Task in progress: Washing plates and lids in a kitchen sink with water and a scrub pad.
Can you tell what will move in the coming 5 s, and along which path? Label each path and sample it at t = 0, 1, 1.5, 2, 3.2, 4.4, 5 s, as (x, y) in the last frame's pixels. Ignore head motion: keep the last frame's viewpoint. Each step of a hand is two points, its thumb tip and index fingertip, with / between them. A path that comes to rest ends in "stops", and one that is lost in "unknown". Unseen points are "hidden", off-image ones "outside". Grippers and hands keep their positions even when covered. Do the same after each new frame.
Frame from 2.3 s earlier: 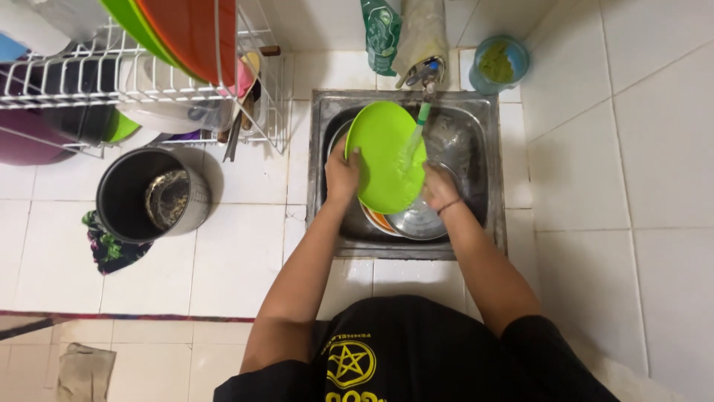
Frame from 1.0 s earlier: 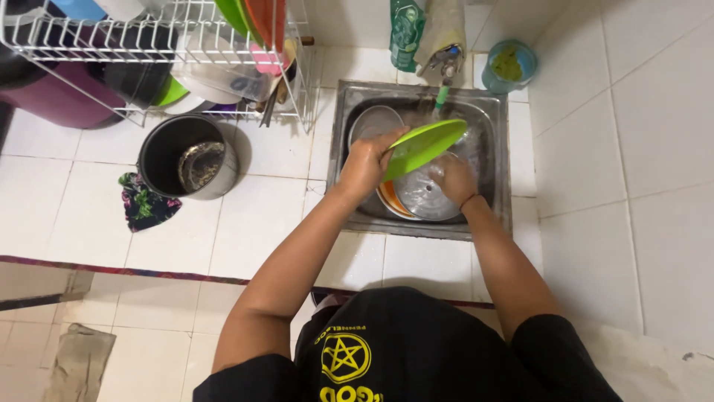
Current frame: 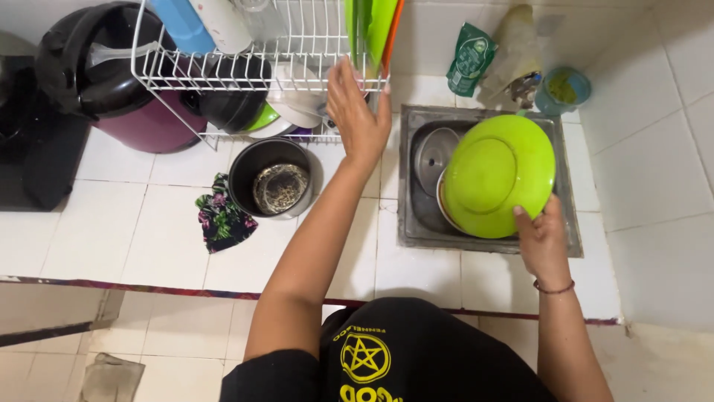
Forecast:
lime green plastic plate: (499, 176) (357, 8) (350, 18) (349, 20) (355, 13) (352, 29) (352, 29)
round steel lid: (483, 207) (483, 207) (483, 207) (483, 207) (483, 207) (489, 197) (508, 184)
white plate with yellow and red rim: (443, 199) (443, 199) (443, 199) (443, 199) (443, 199) (443, 199) (473, 212)
orange plastic plate: (457, 202) (457, 202) (457, 202) (457, 202) (457, 202) (457, 202) (472, 201)
left hand: (385, 88)/(348, 56) (379, 98)/(351, 56) (374, 100)/(350, 49) (369, 103)/(348, 54) (366, 108)/(353, 62) (421, 185)/(416, 155) (459, 209)/(456, 211)
right hand: (519, 208)/(527, 189) outside outside/(378, 6) outside/(376, 5) outside/(379, 5) (499, 221)/(526, 209) (523, 203)/(540, 195)

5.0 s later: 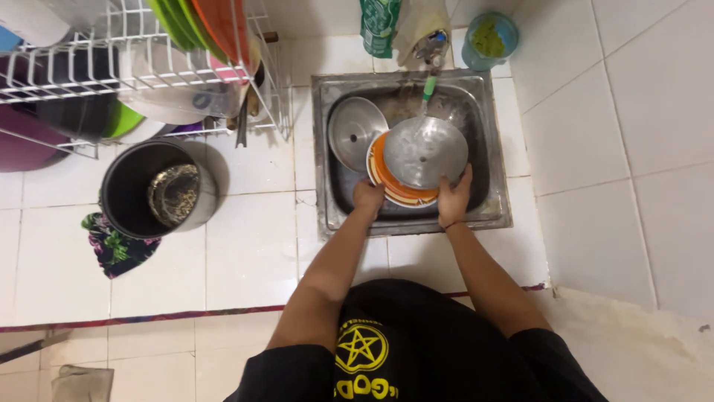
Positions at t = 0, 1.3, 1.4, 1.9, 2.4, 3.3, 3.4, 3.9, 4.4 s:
round steel lid: (425, 153) (440, 169) (446, 167) (428, 168) stops
white plate with yellow and red rim: (399, 182) (394, 146) (402, 144) (405, 127) (408, 142) (421, 143) (412, 141) (421, 144) (422, 138)
orange plastic plate: (395, 173) (400, 198) stops
left hand: (384, 183)/(382, 184) (355, 159)/(356, 156) (360, 157)/(360, 150) (368, 128)/(374, 122) (360, 136)/(374, 136) (382, 139)/(389, 145) (371, 135)/(381, 134) (374, 135)/(388, 139) (376, 136)/(388, 141)
right hand: (443, 172)/(462, 160) (442, 173)/(458, 162) (448, 171)/(459, 159) (428, 151)/(442, 127) (409, 159)/(406, 136) (398, 152)/(394, 128) (400, 166)/(389, 146) (399, 155)/(393, 134) (398, 151)/(403, 122)

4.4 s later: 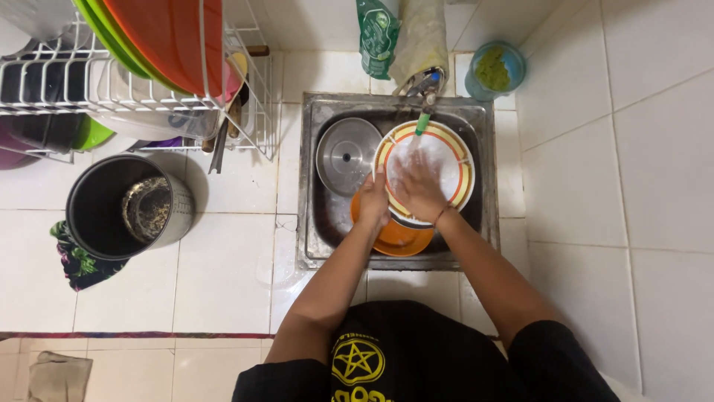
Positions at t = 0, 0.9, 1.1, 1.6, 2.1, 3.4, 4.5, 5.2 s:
white plate with yellow and red rim: (424, 173) (426, 181) (427, 182) (418, 172) (426, 172) (400, 166) (409, 176) (405, 164)
left hand: (376, 165)/(389, 170) (375, 167)/(392, 172) (371, 162)/(392, 166) (366, 161)/(382, 168) (377, 160)/(391, 167) (358, 166)/(365, 165) (362, 154)/(371, 165) (352, 153)/(365, 157)
right hand: (399, 181)/(407, 151) (393, 185)/(387, 161) (395, 185)/(391, 163) (410, 175)/(414, 151) (392, 178)/(391, 149) (440, 215)/(457, 194) (437, 217)/(457, 196) (448, 213)/(456, 198)

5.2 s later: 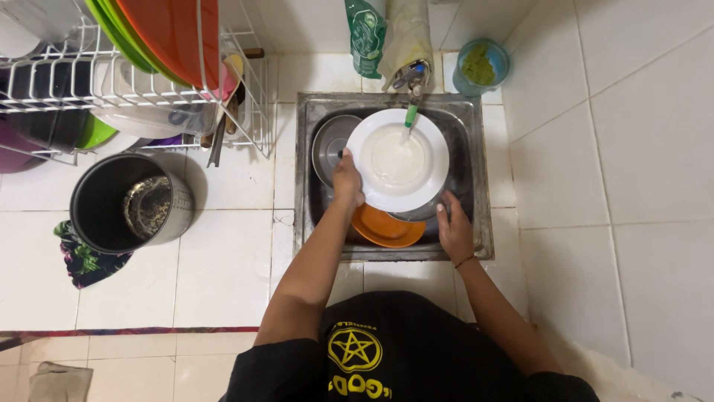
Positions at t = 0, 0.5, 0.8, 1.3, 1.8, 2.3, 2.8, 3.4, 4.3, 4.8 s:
white plate with yellow and red rim: (397, 160) (404, 164) (402, 162) (407, 166) (403, 167) (414, 139) (419, 164) (418, 150) (415, 169) (417, 161)
left hand: (345, 150)/(358, 154) (352, 155)/(364, 159) (349, 153)/(365, 158) (361, 140)/(366, 155) (407, 127)/(392, 111) (388, 155)/(368, 135) (401, 139)/(380, 121) (431, 171)/(430, 140) (385, 147)/(393, 169) (375, 137)/(393, 135)
right hand: (441, 206)/(448, 191) (382, 165)/(393, 133) (391, 157)/(408, 127) (456, 156)/(448, 150) (445, 159)/(437, 155) (449, 164)/(445, 153) (459, 170)/(451, 161) (461, 167)/(450, 157) (408, 134)/(427, 116) (387, 163)/(384, 134)

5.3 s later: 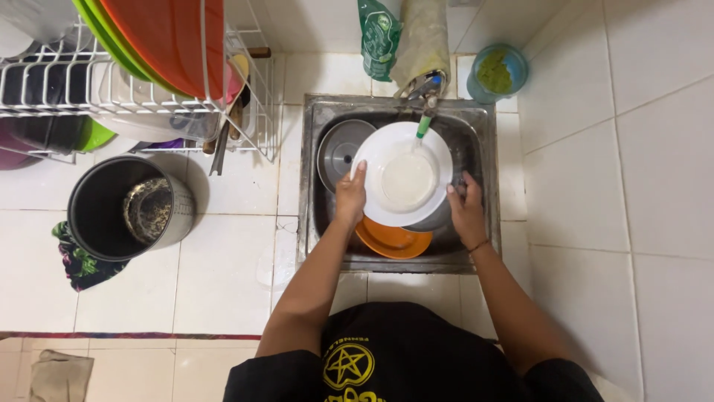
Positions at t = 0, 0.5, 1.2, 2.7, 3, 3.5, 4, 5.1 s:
white plate with yellow and red rim: (402, 174) (421, 176) (418, 184) (413, 183) (413, 179) (424, 180) (403, 168) (422, 176)
left hand: (363, 164)/(371, 167) (393, 185)/(395, 172) (388, 186)/(393, 175) (373, 182)/(383, 177) (362, 174)/(379, 174) (373, 169)/(389, 177) (355, 162)/(373, 164) (373, 163)/(389, 169)
right hand: (450, 189)/(458, 174) (436, 167)/(453, 146) (409, 165)/(412, 137) (423, 135)/(408, 137) (409, 130)/(407, 126) (390, 179)/(396, 151) (392, 197)/(384, 171) (394, 179)/(398, 150)

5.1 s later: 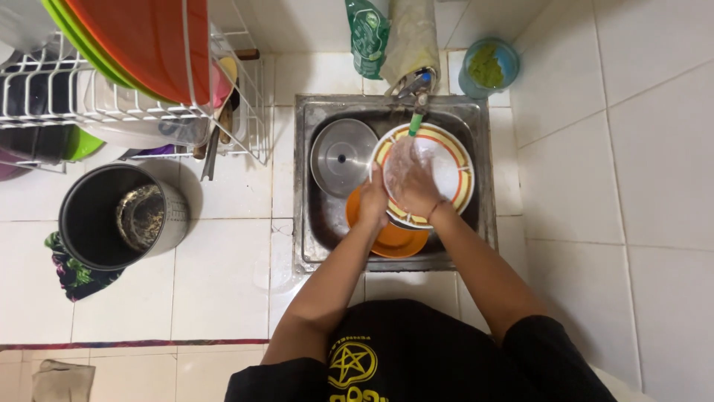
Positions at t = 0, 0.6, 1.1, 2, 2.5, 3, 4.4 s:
white plate with yellow and red rim: (422, 175) (389, 163) (416, 174) (402, 169) (399, 173) (407, 175) (419, 178)
left hand: (373, 164)/(389, 169) (344, 160)/(359, 161) (368, 165)/(384, 172) (357, 162)/(372, 160) (350, 152)/(366, 159) (431, 182)/(427, 150) (372, 165)/(387, 182)
right hand: (394, 179)/(398, 150) (410, 197)/(400, 185) (387, 176)/(389, 147) (406, 174)/(409, 146) (426, 172)/(437, 150) (455, 170)/(444, 166) (393, 180)/(398, 151)

